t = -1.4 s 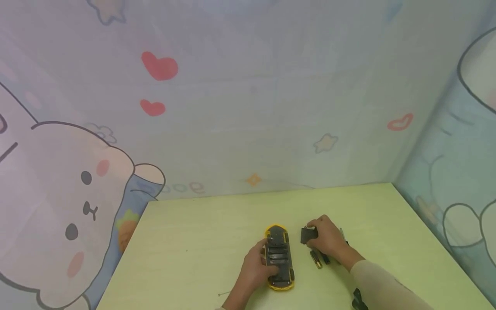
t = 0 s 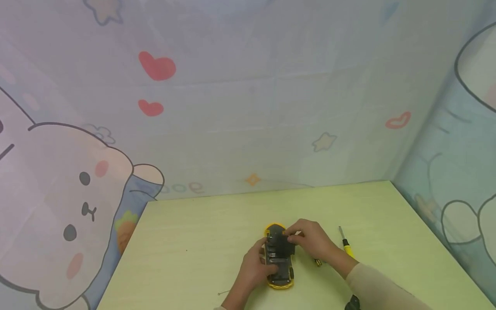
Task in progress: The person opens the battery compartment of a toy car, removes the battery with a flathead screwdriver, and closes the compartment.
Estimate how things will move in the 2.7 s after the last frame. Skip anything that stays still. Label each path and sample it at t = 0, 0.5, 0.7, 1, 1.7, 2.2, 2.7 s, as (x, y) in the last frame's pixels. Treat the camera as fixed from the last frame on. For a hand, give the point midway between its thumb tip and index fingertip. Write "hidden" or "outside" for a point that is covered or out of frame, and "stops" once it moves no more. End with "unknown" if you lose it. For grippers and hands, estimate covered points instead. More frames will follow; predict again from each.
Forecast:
right hand: (282, 231) (276, 239) stops

